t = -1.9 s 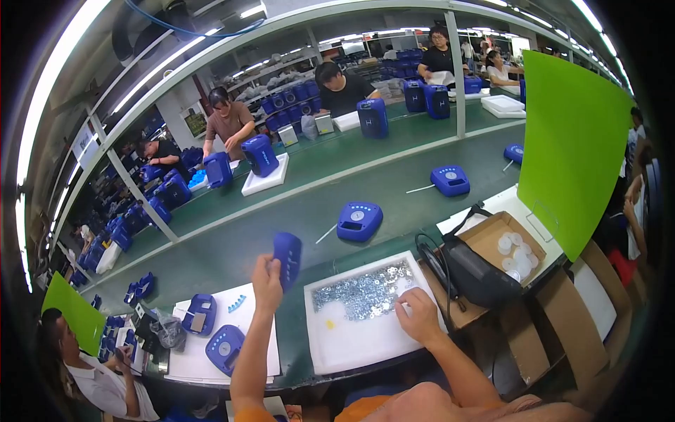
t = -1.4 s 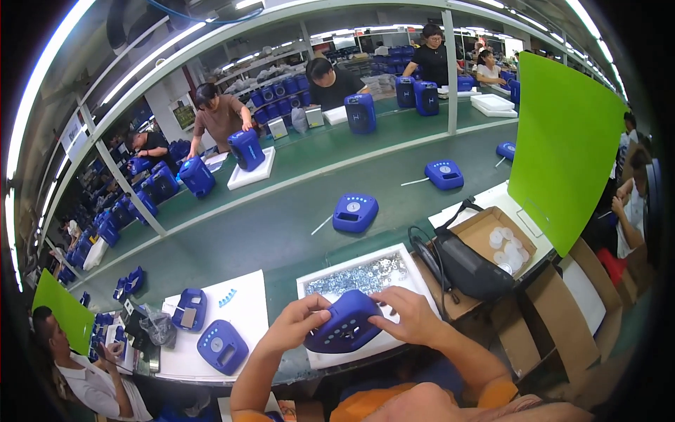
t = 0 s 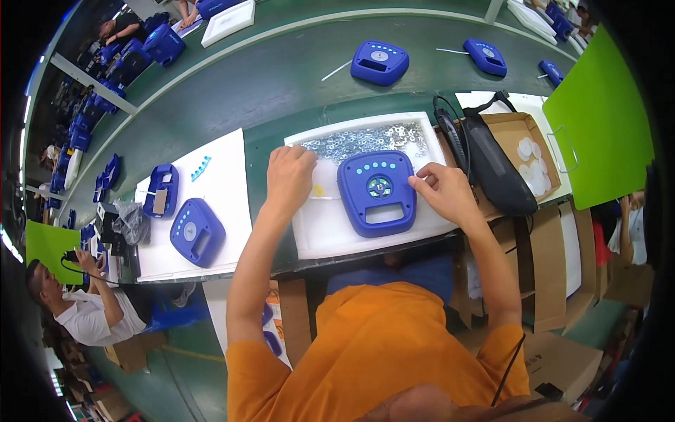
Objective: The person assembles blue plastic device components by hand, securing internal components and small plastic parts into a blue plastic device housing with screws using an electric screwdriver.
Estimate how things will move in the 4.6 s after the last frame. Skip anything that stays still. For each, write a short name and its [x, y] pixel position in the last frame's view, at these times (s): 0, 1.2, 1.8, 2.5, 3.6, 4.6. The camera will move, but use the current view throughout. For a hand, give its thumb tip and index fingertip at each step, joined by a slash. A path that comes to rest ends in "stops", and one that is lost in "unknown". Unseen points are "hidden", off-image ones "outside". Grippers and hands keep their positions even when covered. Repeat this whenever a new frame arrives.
white plastic disc: hidden hidden [462, 165] [379, 187] stops
left hand: [313, 163]/[315, 159] [311, 163]/[312, 164] [324, 178]/[324, 178] [332, 189]/[332, 189] [310, 194]/[311, 194] [323, 195]/[324, 195]
right hand: [411, 182]/[422, 180] [518, 155]/[523, 153] [467, 156]/[472, 160] [378, 182]/[390, 176] [408, 131]/[411, 128] [382, 184]/[390, 183]

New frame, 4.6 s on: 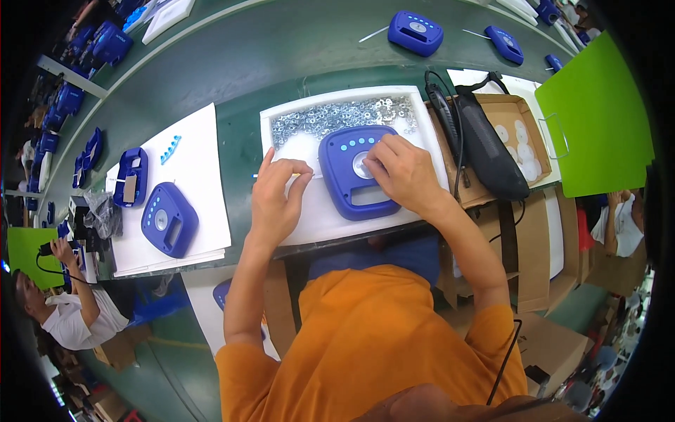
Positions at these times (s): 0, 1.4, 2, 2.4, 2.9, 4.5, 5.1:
left hand: [303, 174]/[304, 174] [357, 166]/[363, 167] [352, 173]/[361, 171] [330, 163]/[360, 156] [338, 179]/[358, 171] unknown
right hand: [368, 162]/[377, 161] [404, 198]/[408, 196] [403, 197]/[407, 195] [397, 199]/[402, 197] [387, 202]/[391, 198] [367, 207]/[375, 177] [368, 206]/[372, 177]

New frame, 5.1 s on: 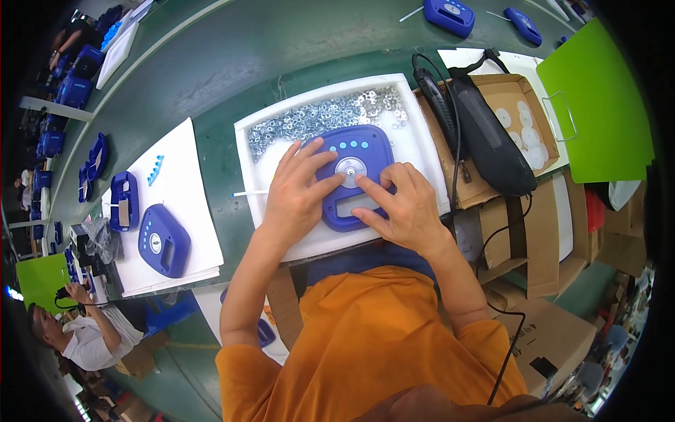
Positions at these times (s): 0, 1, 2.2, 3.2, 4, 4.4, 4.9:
black electric screwdriver: [437, 108] [448, 85] [404, 120] [383, 126] [382, 128] [482, 88] [431, 101]
left hand: [317, 183]/[340, 177] [328, 174]/[343, 169] [327, 182]/[349, 171] [327, 183]/[348, 172] [324, 183]/[347, 171] [322, 176]/[343, 169] [321, 177]/[342, 170]
right hand: [358, 212]/[360, 180] [442, 91]/[461, 79] [346, 124]/[364, 108] [325, 132]/[344, 123] [329, 138]/[344, 119] [482, 66]/[476, 67] [426, 107]/[442, 100]

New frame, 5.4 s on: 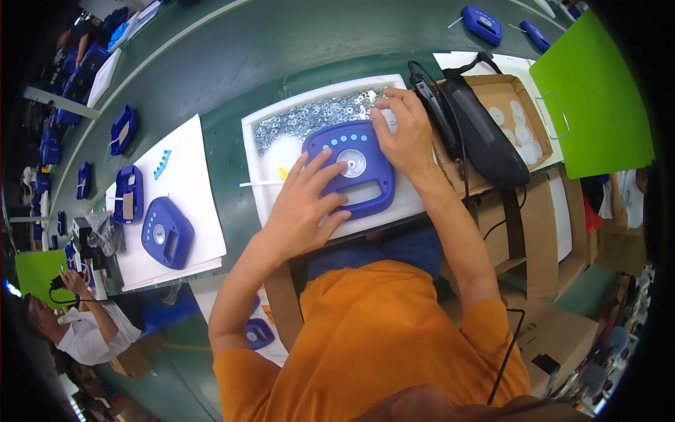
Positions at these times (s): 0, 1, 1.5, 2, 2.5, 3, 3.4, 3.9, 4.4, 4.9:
blue plastic device housing: [350, 169] [292, 28] [289, 22] stops
white plastic disc: [351, 162] [291, 21] [288, 16] stops
left hand: [341, 212]/[342, 200] [287, 53]/[271, 31] [301, 84]/[308, 51] [133, 247]/[199, 177] [93, 347]/[73, 302] [68, 299]/[43, 219] [72, 313]/[46, 247] [83, 326]/[59, 253] [79, 289]/[72, 206] [90, 289]/[90, 187]
right hand: [376, 113]/[380, 105] [385, 111]/[390, 110] [386, 116]/[390, 114] [398, 112]/[400, 110] [405, 108]/[405, 108] [404, 109]/[406, 109] [410, 109]/[411, 110] [409, 109]/[410, 110] [413, 110]/[415, 112] [418, 114]/[419, 115]

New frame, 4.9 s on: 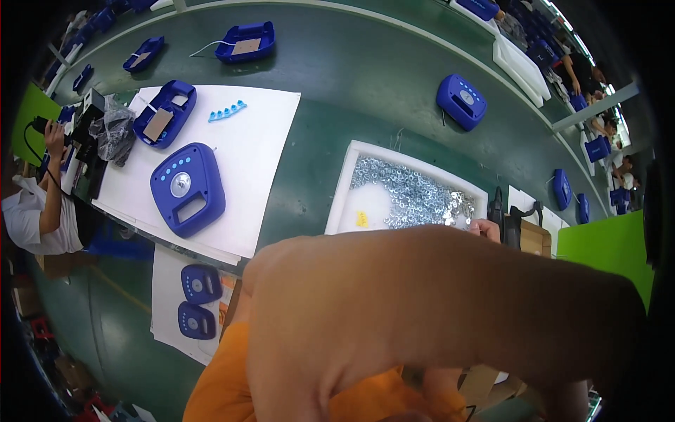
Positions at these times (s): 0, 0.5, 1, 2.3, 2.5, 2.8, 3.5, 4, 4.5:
left hand: outside/[600, 307] outside/[587, 396] outside/[553, 391] [537, 287]/[545, 261] [532, 282]/[538, 258] [511, 292]/[520, 266] [463, 221]/[471, 181] [456, 228]/[463, 188] [441, 221]/[468, 179]
right hand: [473, 226]/[473, 227] [470, 218]/[470, 221] [471, 250]/[473, 249] [449, 224]/[451, 216] [455, 219]/[457, 209] [461, 220]/[463, 212] [466, 212]/[466, 211] [457, 213]/[460, 212] [443, 220]/[448, 217]

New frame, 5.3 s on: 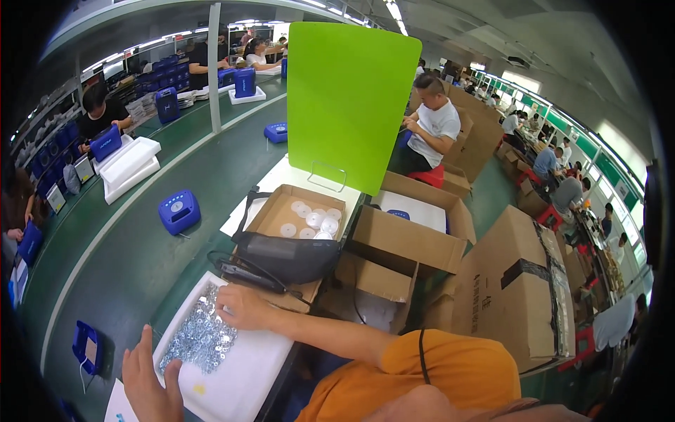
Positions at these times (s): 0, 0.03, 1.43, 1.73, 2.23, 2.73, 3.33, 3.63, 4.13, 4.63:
blue plastic device housing: [88, 348] [88, 348] [88, 348] [88, 348] [94, 332] [99, 336] [185, 323] [222, 328] [227, 330] [242, 347]
left hand: [173, 360]/[148, 326] [172, 360]/[148, 326] [202, 344]/[176, 314] [170, 340]/[158, 319] [107, 366]/[97, 353] [106, 353]/[102, 352] [147, 364]/[156, 361] [179, 369]/[190, 369] [174, 389]/[191, 375] [179, 380]/[175, 376]
right hand: [220, 311]/[223, 309] [220, 311]/[223, 310] [225, 313]/[228, 311] [220, 315]/[224, 313] [222, 313]/[225, 313] [222, 313]/[224, 312] [223, 309]/[209, 295] [237, 320]/[221, 306] [234, 315]/[233, 306] [246, 328]/[254, 319]

